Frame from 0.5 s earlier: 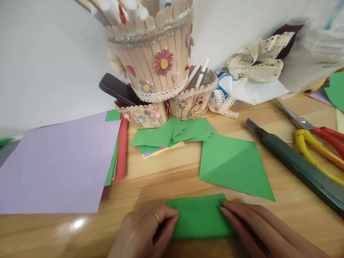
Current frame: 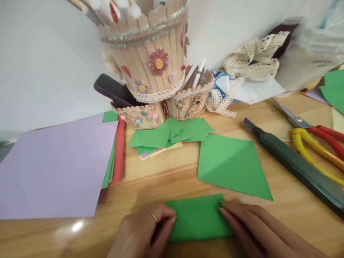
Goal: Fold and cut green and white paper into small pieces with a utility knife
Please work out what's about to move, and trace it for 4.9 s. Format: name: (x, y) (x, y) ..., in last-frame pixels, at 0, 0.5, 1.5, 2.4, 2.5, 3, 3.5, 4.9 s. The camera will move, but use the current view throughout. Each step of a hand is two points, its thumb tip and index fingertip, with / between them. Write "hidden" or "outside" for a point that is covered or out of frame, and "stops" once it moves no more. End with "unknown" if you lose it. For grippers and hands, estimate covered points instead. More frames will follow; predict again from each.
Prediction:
green paper piece: (198, 218) (197, 216) (200, 222) (169, 210) (167, 209) (171, 193) (171, 191) (166, 210)
dark green utility knife: (297, 165) (297, 165) (297, 165) (297, 165) (297, 165) (297, 165) (297, 165) outside
left hand: (166, 216)/(174, 220) (165, 212)/(169, 223) (189, 245)/(201, 234) outside/(161, 233) (148, 251)/(166, 229) (165, 208)/(173, 188) (167, 209)/(177, 176) (169, 216)/(182, 187)

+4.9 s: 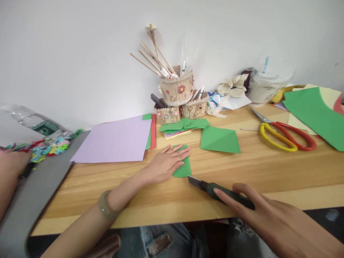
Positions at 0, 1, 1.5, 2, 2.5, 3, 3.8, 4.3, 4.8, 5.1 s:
green paper piece: (182, 162) (183, 163) (183, 163) (184, 163) (184, 163) (179, 163) (182, 160) (178, 167) (181, 118) (180, 120)
green paper piece: (220, 140) (220, 140) (220, 140) (220, 140) (220, 140) (220, 140) (220, 140) (219, 138) (211, 161) (212, 168)
dark green utility knife: (221, 193) (213, 198) (213, 193) (213, 189) (204, 163) (232, 145) (255, 133) (266, 145) stops
right hand: (264, 213)/(216, 189) (246, 224)/(210, 193) unknown

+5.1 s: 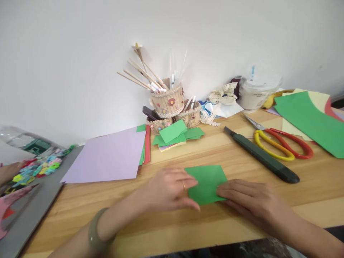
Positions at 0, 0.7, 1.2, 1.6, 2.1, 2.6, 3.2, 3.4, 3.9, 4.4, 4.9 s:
green paper piece: (207, 184) (201, 179) (200, 179) (200, 180) (200, 180) (200, 181) (200, 177) stops
left hand: (201, 205)/(197, 185) (184, 179)/(184, 174) (181, 178)/(185, 183) (180, 176)/(184, 183) (180, 177)/(185, 183) (180, 179)/(182, 181) (188, 181)/(194, 178) (187, 185)/(193, 178) (183, 183)/(192, 176) (182, 184)/(193, 177) (180, 187)/(192, 179)
right hand: (227, 196)/(217, 198) (211, 173)/(212, 163) (211, 173)/(217, 177) (211, 173)/(217, 178) (211, 173)/(216, 177) (212, 174)/(216, 178) (214, 176)/(209, 176) (200, 198)/(195, 179) (197, 210)/(192, 181) (196, 205)/(193, 180) (198, 217)/(194, 182)

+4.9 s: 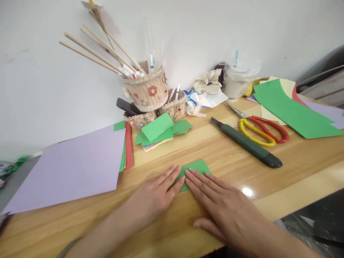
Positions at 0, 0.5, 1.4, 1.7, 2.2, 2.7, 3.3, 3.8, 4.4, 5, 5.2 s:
green paper piece: (191, 174) (188, 175) (179, 165) (176, 170) (173, 174) (166, 167) stops
dark green utility knife: (247, 143) (247, 143) (247, 143) (247, 143) (237, 140) (216, 204) (212, 203) (209, 209) (208, 200) (202, 186) (199, 179)
left hand: (171, 188)/(182, 178) (169, 194)/(188, 186) (159, 188)/(180, 188) (153, 192)/(178, 196) (169, 183)/(178, 172) (166, 176)/(175, 164) (166, 175)/(175, 165) (167, 176)/(173, 160) (167, 177)/(172, 161) (167, 177)/(168, 153) (168, 177)/(169, 153)
right hand: (193, 221)/(186, 181) (212, 213)/(201, 172) (202, 171)/(191, 154) (205, 159)/(200, 143) (232, 143)/(235, 132) (262, 224)/(211, 205) (255, 224)/(206, 204) (248, 239)/(205, 211) (238, 227)/(201, 200) (221, 205)/(194, 184) (216, 197)/(192, 177)

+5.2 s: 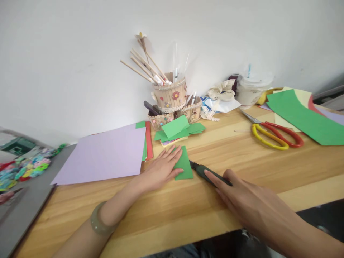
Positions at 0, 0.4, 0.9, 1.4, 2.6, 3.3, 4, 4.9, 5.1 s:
green paper piece: (183, 163) (183, 163) (182, 164) (178, 124) hidden hidden hidden hidden hidden
dark green utility knife: (212, 176) (205, 159) (239, 139) (245, 138) stops
stack of purple and green paper sheets: (103, 155) (103, 155) (103, 155) (103, 155) (107, 146) (106, 146) (104, 147) (98, 148) (96, 148)
left hand: (184, 170)/(184, 150) (184, 170)/(185, 151) (176, 163)/(179, 142) (162, 135)/(170, 131) (120, 160)/(122, 150) (132, 162)/(127, 143) (125, 151)/(117, 137) (136, 160)/(134, 146) (132, 156)/(133, 146)
right hand: (229, 191)/(206, 171) (220, 169)/(202, 155) (257, 149)/(239, 139) (222, 142)/(211, 136) (180, 142)/(177, 128) (180, 141)/(177, 130) (180, 141)/(176, 130) (154, 153)/(147, 150) (156, 152)/(145, 150)

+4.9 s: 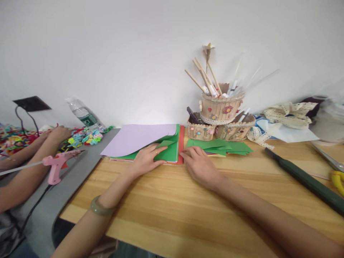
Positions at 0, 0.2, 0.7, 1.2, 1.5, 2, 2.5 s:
left hand: (166, 161)/(167, 148) (164, 156)/(166, 147) (156, 150)/(162, 148) (164, 156)/(165, 150) (163, 158)/(164, 147) (156, 154)/(162, 141) (147, 156)/(166, 148)
right hand: (185, 161)/(178, 155) (187, 161)/(176, 154) (186, 159)/(178, 157) (182, 156)/(171, 148) (178, 157)/(175, 152) (173, 161)/(172, 153) (169, 161)/(168, 154)

